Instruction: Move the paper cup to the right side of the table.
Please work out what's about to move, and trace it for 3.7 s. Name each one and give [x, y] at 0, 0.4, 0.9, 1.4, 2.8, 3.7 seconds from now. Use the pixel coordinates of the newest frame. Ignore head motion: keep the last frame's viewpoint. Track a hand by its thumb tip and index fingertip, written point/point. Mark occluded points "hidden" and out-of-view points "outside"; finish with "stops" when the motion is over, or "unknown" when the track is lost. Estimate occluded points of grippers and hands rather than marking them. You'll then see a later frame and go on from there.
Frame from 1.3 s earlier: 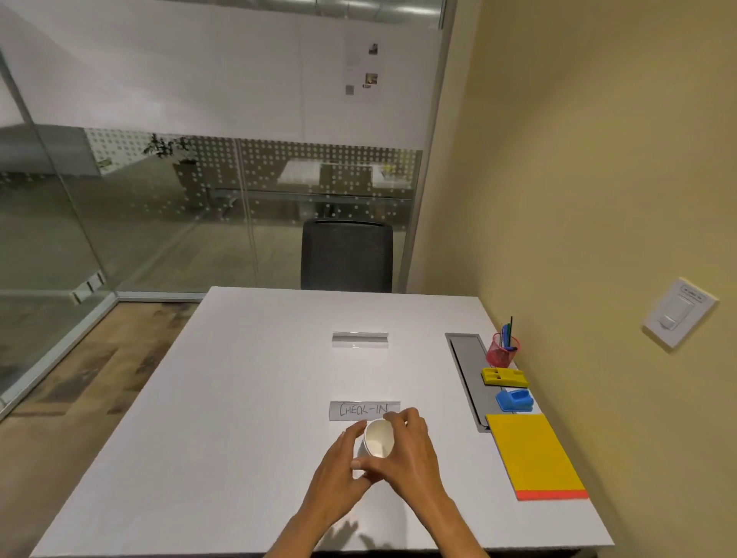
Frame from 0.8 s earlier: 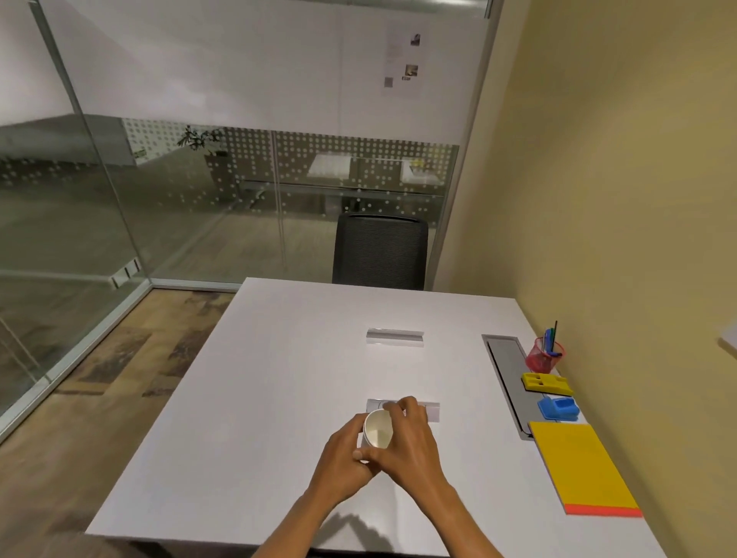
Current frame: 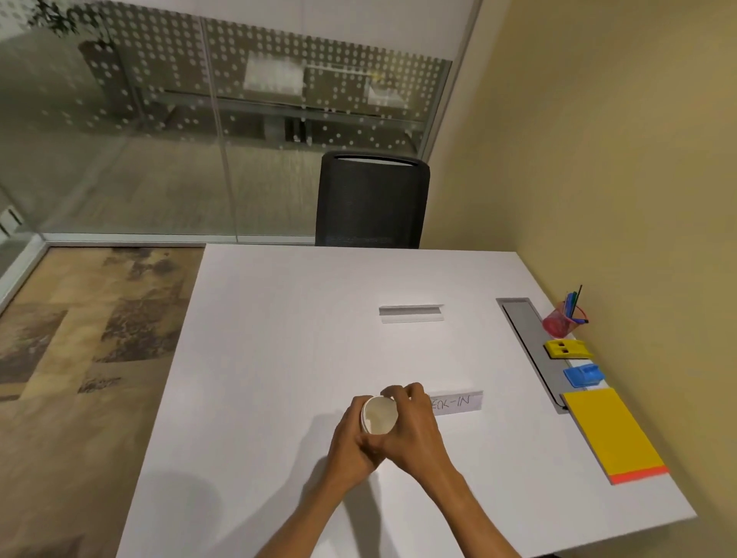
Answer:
white paper cup: [380, 415] [387, 410] [436, 387] [452, 425] [467, 313] [463, 309]
white paper cup: [373, 426] [379, 422] [365, 414] [364, 412] [361, 420] [361, 420]
left hand: [382, 410]/[385, 409] [386, 402]/[387, 406] [386, 437]/[358, 406] [382, 437]/[361, 404] [326, 415]/[311, 385] [326, 411]/[308, 390]
right hand: [360, 436]/[381, 396] [371, 432]/[389, 386] [424, 405]/[439, 371] [434, 439]/[452, 404] [457, 316]/[478, 306] [448, 308]/[470, 301]

